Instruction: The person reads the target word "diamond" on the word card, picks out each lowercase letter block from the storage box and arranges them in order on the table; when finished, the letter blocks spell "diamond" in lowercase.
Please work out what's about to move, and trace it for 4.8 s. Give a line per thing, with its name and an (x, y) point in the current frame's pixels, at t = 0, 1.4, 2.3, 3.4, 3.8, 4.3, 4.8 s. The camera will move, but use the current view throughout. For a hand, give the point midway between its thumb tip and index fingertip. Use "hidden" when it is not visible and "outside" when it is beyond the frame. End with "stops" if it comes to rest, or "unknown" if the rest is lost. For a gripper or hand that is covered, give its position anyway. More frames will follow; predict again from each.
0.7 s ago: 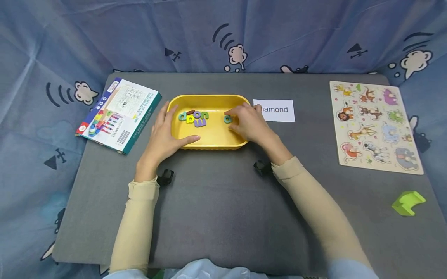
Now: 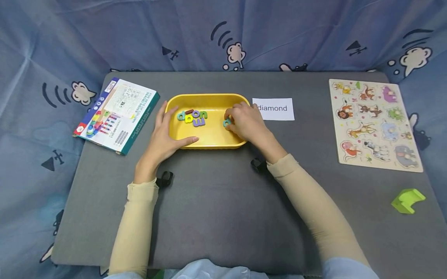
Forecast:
teal letter d block: (227, 122) (262, 125) (261, 134) stops
purple letter m block: (199, 122) (199, 122) (199, 122) (199, 122) (199, 129) (202, 136) (202, 136)
purple letter o block: (196, 114) (196, 114) (196, 114) hidden hidden (204, 130) (205, 129)
right hand: (233, 124) (268, 126) (266, 125) (198, 122) (201, 120) (212, 124) (217, 120)

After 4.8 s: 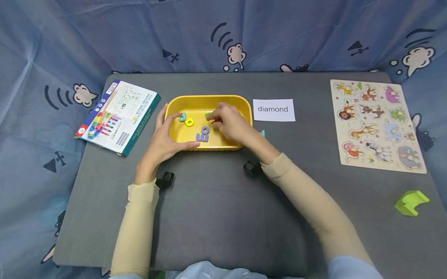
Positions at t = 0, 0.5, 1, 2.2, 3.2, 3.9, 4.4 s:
dark red letter i block: hidden (244, 109) (269, 115) (268, 137) hidden (268, 136) (268, 136)
right hand: (217, 121) (247, 112) (276, 115) (275, 133) (263, 113) (210, 121) (198, 126)

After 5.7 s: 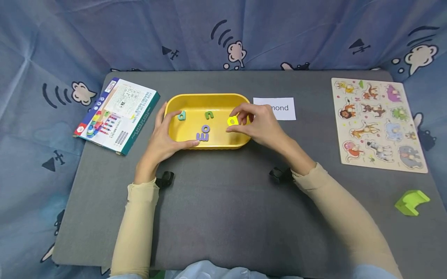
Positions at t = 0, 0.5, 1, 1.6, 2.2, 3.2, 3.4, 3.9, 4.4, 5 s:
yellow letter a block: (233, 121) (277, 123) (280, 134) (276, 135) hidden (275, 136) stops
purple letter m block: (203, 137) (203, 137) (203, 137) (203, 137) (203, 137) (203, 137) (203, 137) (201, 137) (214, 123) (263, 122)
right hand: (238, 125) (281, 124) (285, 135) (282, 137) (275, 129) (216, 134) (212, 135) (209, 138) (221, 126) (264, 124)

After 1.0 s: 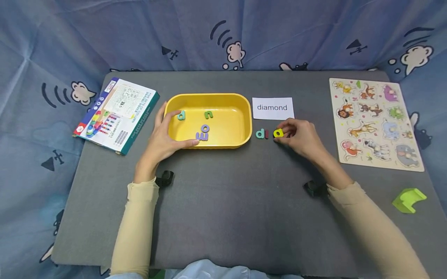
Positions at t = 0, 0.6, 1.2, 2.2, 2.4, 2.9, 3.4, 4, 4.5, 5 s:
purple letter m block: (202, 136) (202, 136) (202, 136) (202, 136) (202, 136) (201, 137) (214, 123) (263, 122) (286, 127) (287, 132)
right hand: (284, 135) (281, 136) (274, 128) (215, 134) (211, 135) (209, 137) (221, 125) (263, 123) (290, 125) (292, 130)

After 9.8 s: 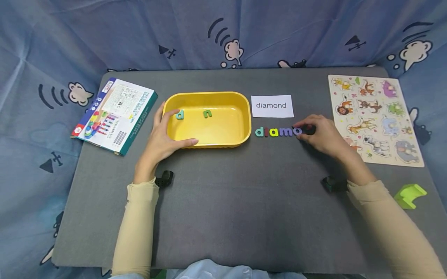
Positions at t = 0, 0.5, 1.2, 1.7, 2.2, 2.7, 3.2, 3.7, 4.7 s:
green letter n block: (207, 113) (207, 113) (207, 113) (207, 113) (208, 117) (216, 119) (255, 112) (297, 122) (306, 130)
right hand: (303, 132) (296, 125) (233, 118) (212, 122) (214, 121) (222, 120) (259, 114) (301, 123) (311, 131)

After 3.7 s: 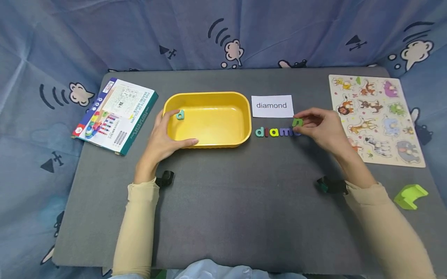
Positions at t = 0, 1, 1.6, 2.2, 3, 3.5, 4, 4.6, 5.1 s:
green letter n block: (298, 122) (306, 130) (306, 131) (306, 131) (306, 131) (306, 131) (306, 131) (306, 131) hidden
teal letter d block: (180, 115) (180, 115) (180, 115) (180, 115) (180, 115) (179, 115) (191, 125) (211, 122) (268, 118)
right hand: (301, 123) (311, 131) (311, 129) (272, 116) (201, 117) (190, 121) (200, 129) (217, 124) (273, 120)

